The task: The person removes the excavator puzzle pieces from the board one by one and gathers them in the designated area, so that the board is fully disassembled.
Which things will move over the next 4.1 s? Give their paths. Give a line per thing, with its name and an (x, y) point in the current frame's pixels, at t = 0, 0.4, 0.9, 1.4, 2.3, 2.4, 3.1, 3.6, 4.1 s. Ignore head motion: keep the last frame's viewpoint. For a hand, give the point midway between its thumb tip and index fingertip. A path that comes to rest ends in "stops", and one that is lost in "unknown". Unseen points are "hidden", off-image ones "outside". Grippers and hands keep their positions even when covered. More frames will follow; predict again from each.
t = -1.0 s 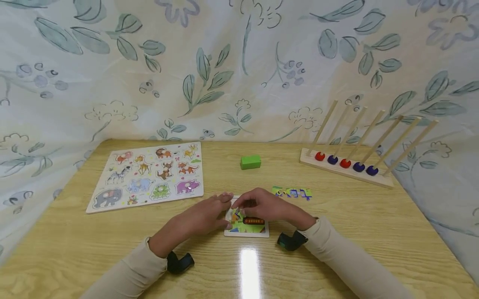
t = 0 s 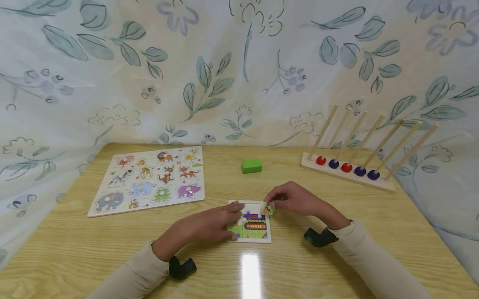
green and orange jigsaw piece: (268, 210) (278, 205) (281, 209) stops
right hand: (270, 205) (280, 200) (283, 204) (282, 206) (276, 203) (272, 204) (254, 212) stops

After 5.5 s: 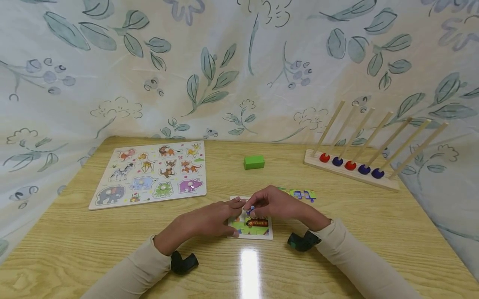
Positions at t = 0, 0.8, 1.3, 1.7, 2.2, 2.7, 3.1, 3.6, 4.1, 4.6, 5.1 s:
blue, black and red jigsaw piece: (250, 213) (264, 207) (275, 208) (283, 208) (293, 207) (296, 208) (298, 209) (298, 210) hidden hidden hidden
right hand: (250, 213) (263, 202) (273, 201) (283, 202) (295, 202) (298, 203) (299, 203) (294, 197) (276, 206) (267, 211) (265, 210)

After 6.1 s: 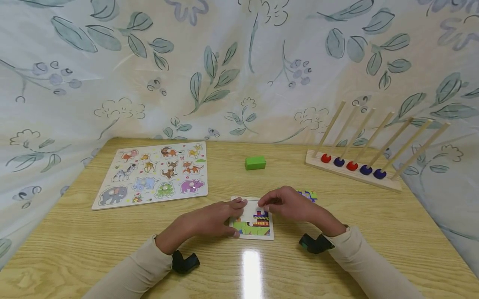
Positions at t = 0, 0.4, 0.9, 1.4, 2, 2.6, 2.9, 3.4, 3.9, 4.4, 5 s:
purple striped jigsaw piece: (261, 216) (262, 215) (261, 214) (261, 214) (261, 212) (268, 211) (273, 209) (279, 207) (289, 203) (300, 202) (309, 204)
right hand: (264, 208) (264, 208) (263, 208) (261, 210) (263, 209) (270, 209) (274, 208) (279, 206) (291, 201) (301, 199) (310, 200)

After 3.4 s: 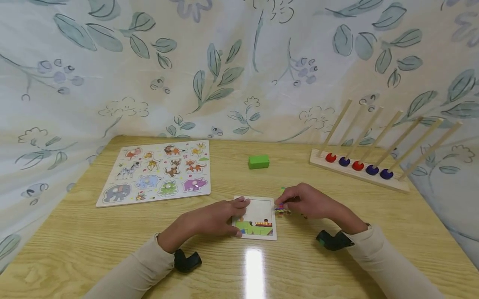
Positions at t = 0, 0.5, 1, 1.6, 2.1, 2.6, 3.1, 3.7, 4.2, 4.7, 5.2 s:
purple striped jigsaw piece: (282, 208) (293, 204) (304, 204) (312, 205) stops
left hand: (247, 223) (248, 223) (248, 222) (247, 224) (248, 223) (247, 223) (247, 224) (239, 230) (240, 219) (239, 220) unknown
right hand: (282, 207) (294, 202) (305, 200) (314, 201) (314, 203) (317, 200) (317, 198) (297, 197) (283, 206) (266, 213) (254, 218)

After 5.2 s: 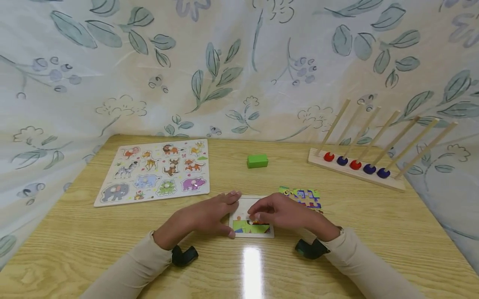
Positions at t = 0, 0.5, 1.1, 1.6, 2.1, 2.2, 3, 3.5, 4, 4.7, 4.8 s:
green jigsaw piece with blue corner: (239, 226) (239, 226) (239, 226) (239, 226) (239, 226) (239, 226) (247, 221) (265, 219) (286, 216) (287, 222) (287, 222)
right hand: (253, 217) (248, 217) (244, 219) (243, 221) (243, 218) (242, 219) (245, 214) (265, 211) (288, 211) (288, 217) (288, 217)

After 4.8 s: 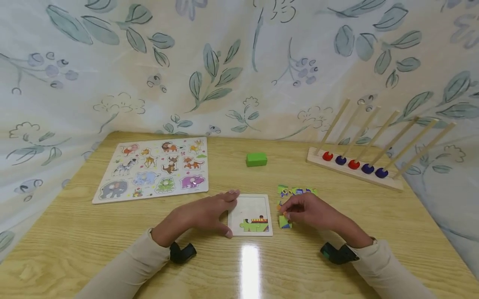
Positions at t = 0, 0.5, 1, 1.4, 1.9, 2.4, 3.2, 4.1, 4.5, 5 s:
right hand: (286, 216) (284, 215) (285, 214) (285, 211) (277, 208) (264, 214) (259, 213) (256, 217) (254, 220) (257, 224)

